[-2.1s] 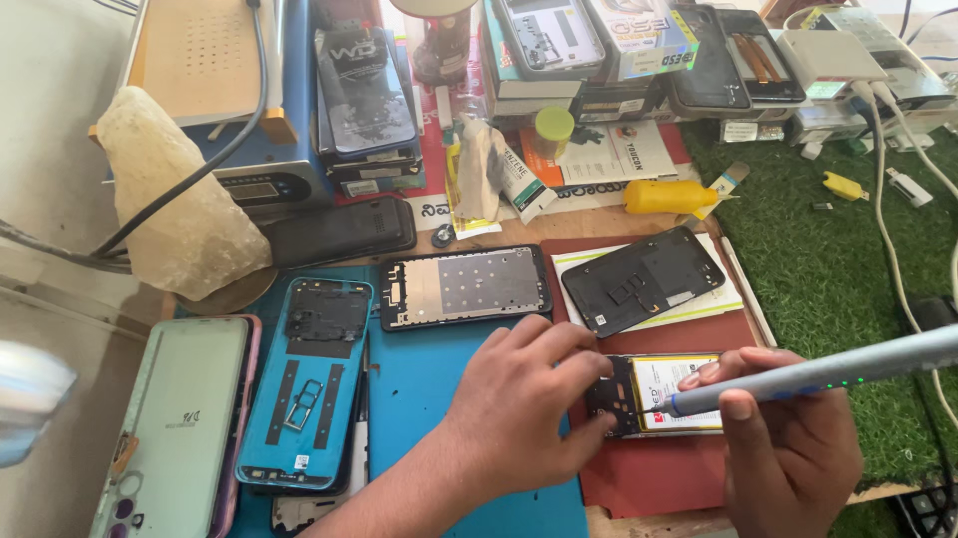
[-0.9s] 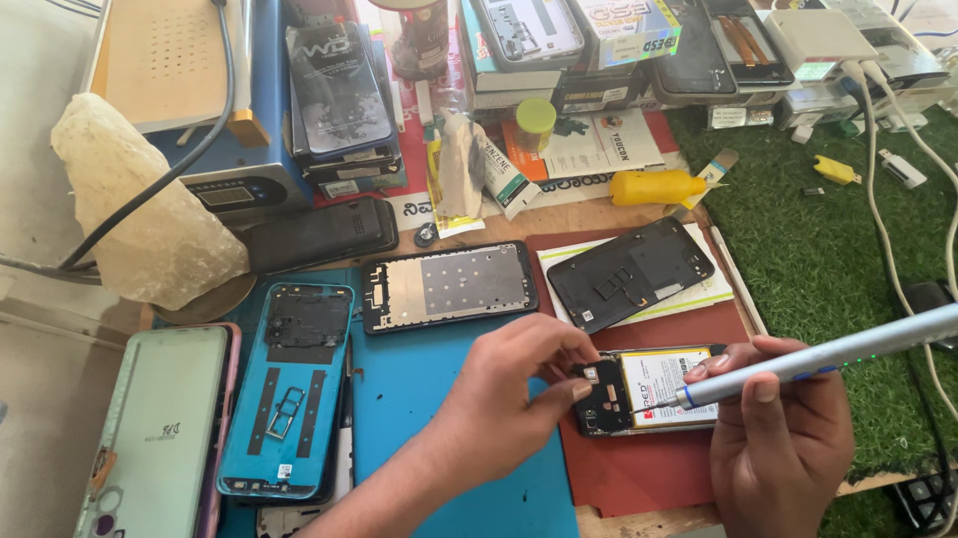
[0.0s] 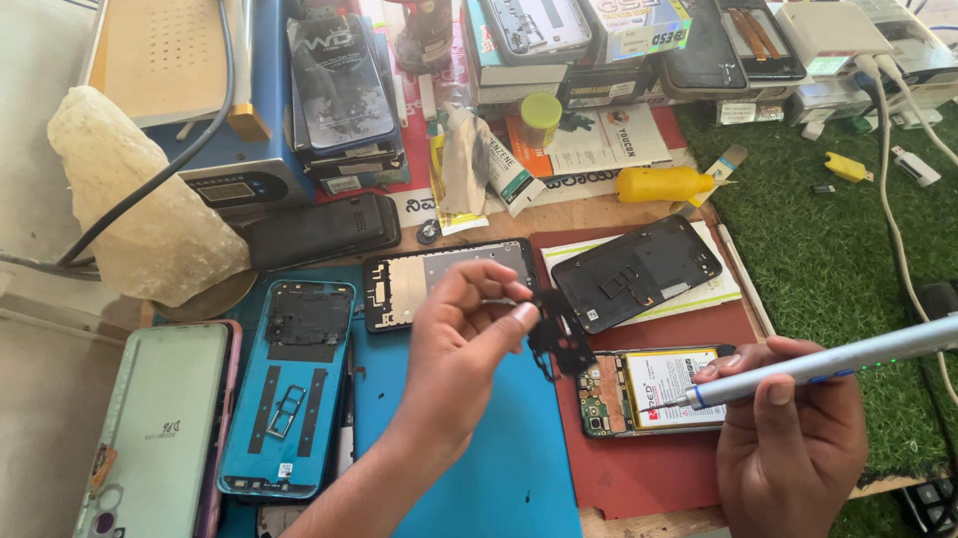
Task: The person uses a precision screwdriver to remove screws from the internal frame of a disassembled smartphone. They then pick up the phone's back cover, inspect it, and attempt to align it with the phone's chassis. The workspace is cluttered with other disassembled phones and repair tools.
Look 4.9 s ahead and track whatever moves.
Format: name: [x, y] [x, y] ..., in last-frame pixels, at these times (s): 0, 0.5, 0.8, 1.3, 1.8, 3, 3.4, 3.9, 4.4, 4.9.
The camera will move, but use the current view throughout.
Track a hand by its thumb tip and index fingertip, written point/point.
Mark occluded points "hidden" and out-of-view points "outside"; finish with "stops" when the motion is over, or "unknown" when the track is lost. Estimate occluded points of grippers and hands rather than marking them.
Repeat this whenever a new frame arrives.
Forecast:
silver-blue electric precision screwdriver: [835, 360] [845, 361] [845, 360] [847, 362] [848, 362] [798, 389] [772, 399] [762, 408] [692, 435] [660, 412]
small black plastic motherboard cover: [558, 333] [606, 400] [606, 394] [607, 394] [609, 394] [612, 394] [612, 394] [612, 394] [612, 386] [609, 381]
left hand: [529, 312]/[514, 281] [592, 381]/[595, 349] [610, 432]/[598, 366] [612, 452]/[596, 366] [614, 453]/[594, 367] [584, 407]/[594, 400] [583, 414]/[596, 401] stops
right hand: [780, 383]/[772, 363] [779, 382]/[774, 364] [781, 382]/[773, 365] [778, 382]/[773, 365] [783, 383]/[774, 366] [707, 415]/[723, 375] [677, 423]/[700, 383] [667, 431]/[689, 389] [617, 450]/[634, 409] [598, 442]/[624, 411]

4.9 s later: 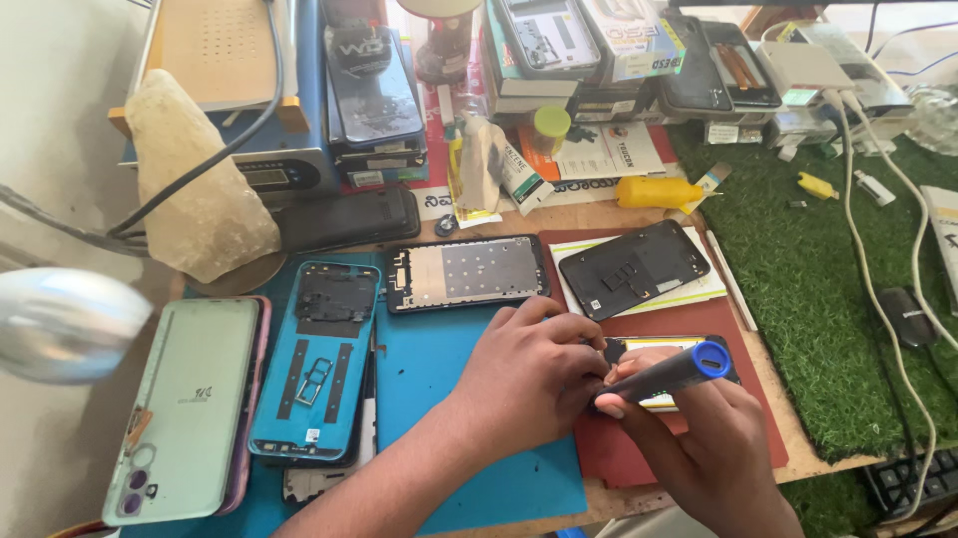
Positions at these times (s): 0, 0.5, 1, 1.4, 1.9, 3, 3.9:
silver-blue electric precision screwdriver: [662, 377] [664, 373] [686, 360] [689, 357] [690, 354] [685, 366] [713, 371]
small black plastic motherboard cover: [614, 354] [613, 356] [614, 360] [613, 362] [613, 362] [615, 363] [608, 381]
right hand: [605, 405]/[629, 376] [606, 405]/[632, 373] [625, 395]/[643, 361] [627, 393]/[646, 361] [627, 390]/[648, 361] [623, 396]/[644, 363] [640, 401]/[660, 366]

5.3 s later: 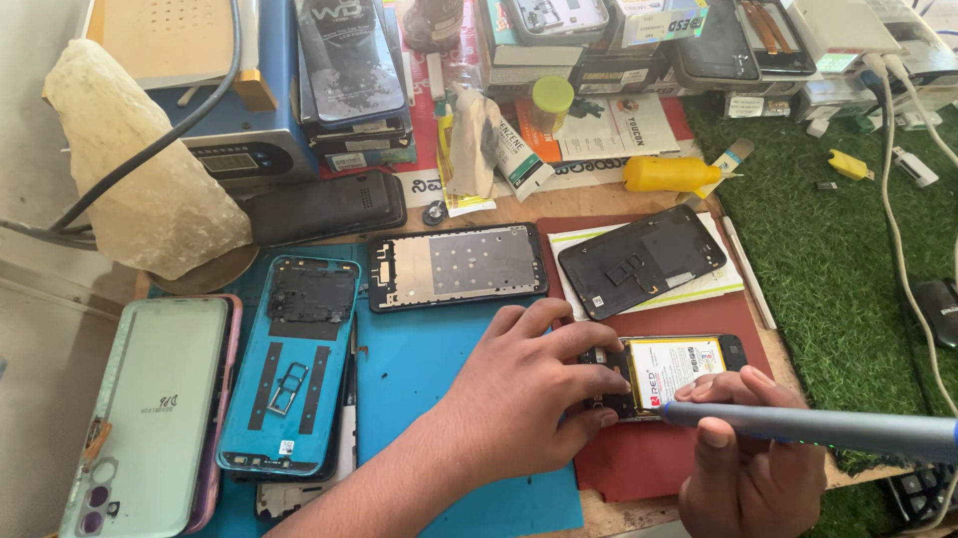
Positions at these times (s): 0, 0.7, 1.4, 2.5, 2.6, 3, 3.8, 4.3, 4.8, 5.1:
silver-blue electric precision screwdriver: [816, 427] [800, 416] [768, 390] [792, 390] [841, 377] [825, 260] [755, 251] [736, 254] [770, 267] [809, 367]
small black plastic motherboard cover: [615, 374] [616, 378] [614, 377] [608, 392] [609, 389] stops
left hand: [600, 424]/[614, 397] [597, 424]/[614, 397] [596, 426]/[613, 399] [602, 436]/[623, 373] [607, 449]/[617, 349] [595, 440]/[583, 332] [602, 404]/[573, 335] stops
right hand: [713, 421]/[751, 377] [695, 406]/[722, 380] [676, 398]/[711, 368] [699, 402]/[726, 369] [759, 383]/[770, 359] [778, 271]/[782, 252] [674, 262]/[709, 239] [657, 262]/[692, 240] [679, 272]/[717, 248] [708, 355]/[757, 331]

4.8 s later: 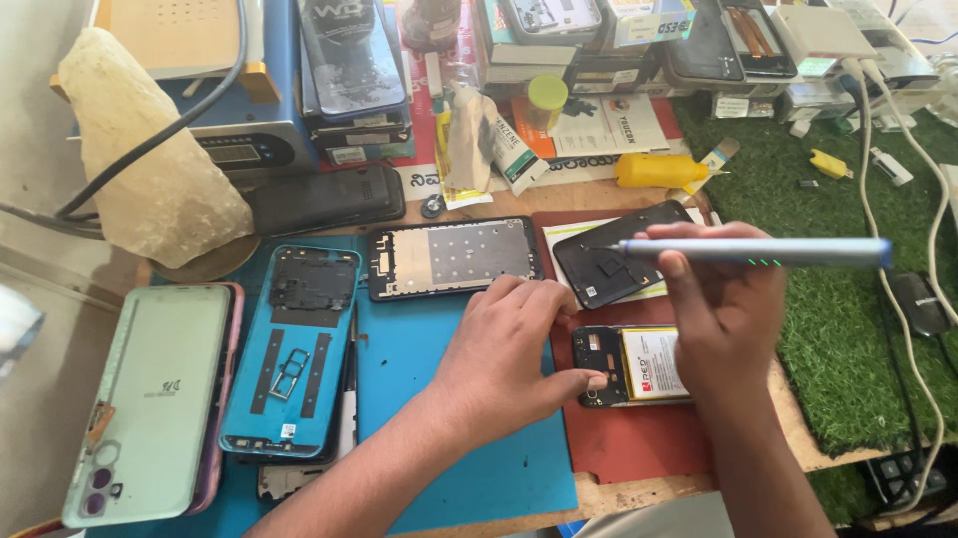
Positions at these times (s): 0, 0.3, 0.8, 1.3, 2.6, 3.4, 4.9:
silver-blue electric precision screwdriver: [751, 251] [788, 343] [744, 424] [741, 421] [683, 318] [667, 306] [819, 298]
left hand: [594, 388]/[567, 314] [592, 390]/[566, 313] [591, 387]/[566, 319] [591, 390]/[568, 319] [587, 392]/[574, 309] [588, 394]/[574, 309] [617, 431]/[592, 378]
right hand: [667, 258]/[703, 234] [694, 336]/[740, 311] [663, 401]/[708, 376] [664, 403]/[707, 375] [616, 354]/[626, 318] [609, 351]/[623, 310] [765, 306]/[774, 298]

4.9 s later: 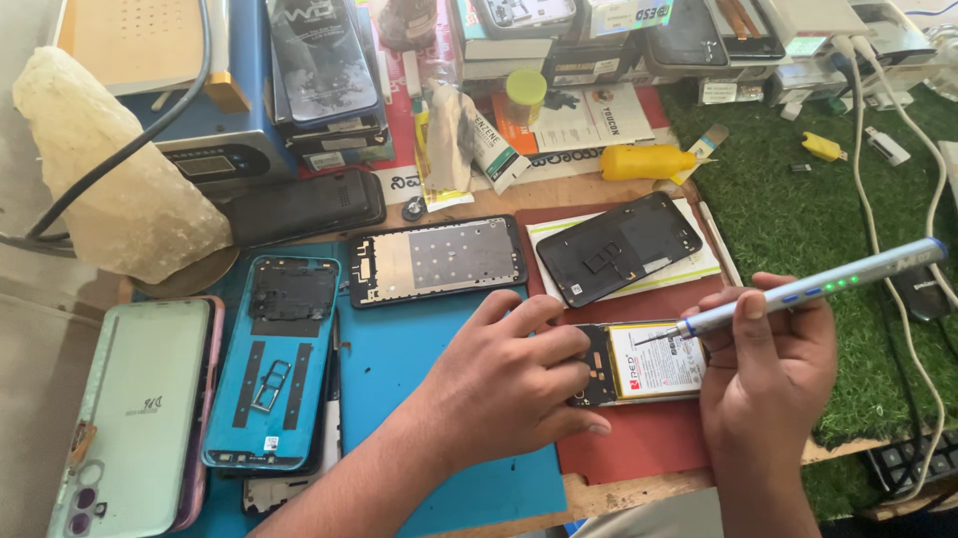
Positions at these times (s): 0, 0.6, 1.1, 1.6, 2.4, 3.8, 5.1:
silver-blue electric precision screwdriver: [808, 288] [796, 287] [828, 294] [821, 296] stops
left hand: [601, 434]/[574, 381] [601, 448]/[563, 392] [601, 408]/[577, 366] [562, 303]/[558, 278] [628, 220]/[648, 212] [585, 221]/[618, 214] [409, 192]/[440, 194]
right hand: [752, 299]/[762, 289] [730, 297]/[752, 277] [779, 304]/[790, 275] [781, 310]/[795, 275] [787, 311]/[791, 271] stops

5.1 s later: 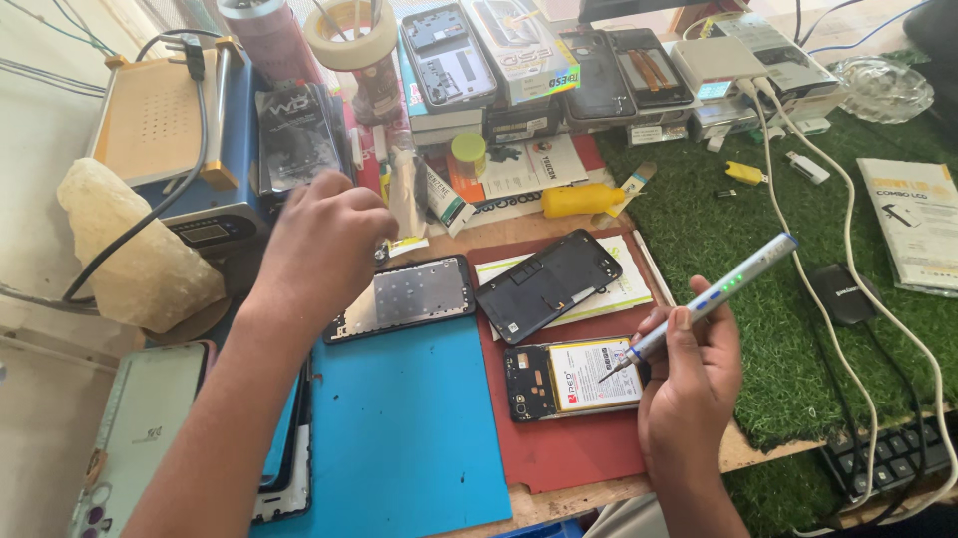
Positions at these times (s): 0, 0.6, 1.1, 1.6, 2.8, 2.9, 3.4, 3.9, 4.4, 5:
small round magnet holding screws: [380, 254] hidden hidden [395, 242] [498, 283] [496, 285] [504, 247] [446, 239] [390, 231] hidden
left hand: [361, 240]/[388, 240] [362, 260]/[360, 257] [374, 271]/[377, 259] [389, 252]/[385, 243] [489, 293]/[495, 281] [483, 289]/[498, 277] [506, 254]/[508, 222] [564, 247]/[584, 221] [422, 229]/[416, 198] [382, 251]/[395, 223]

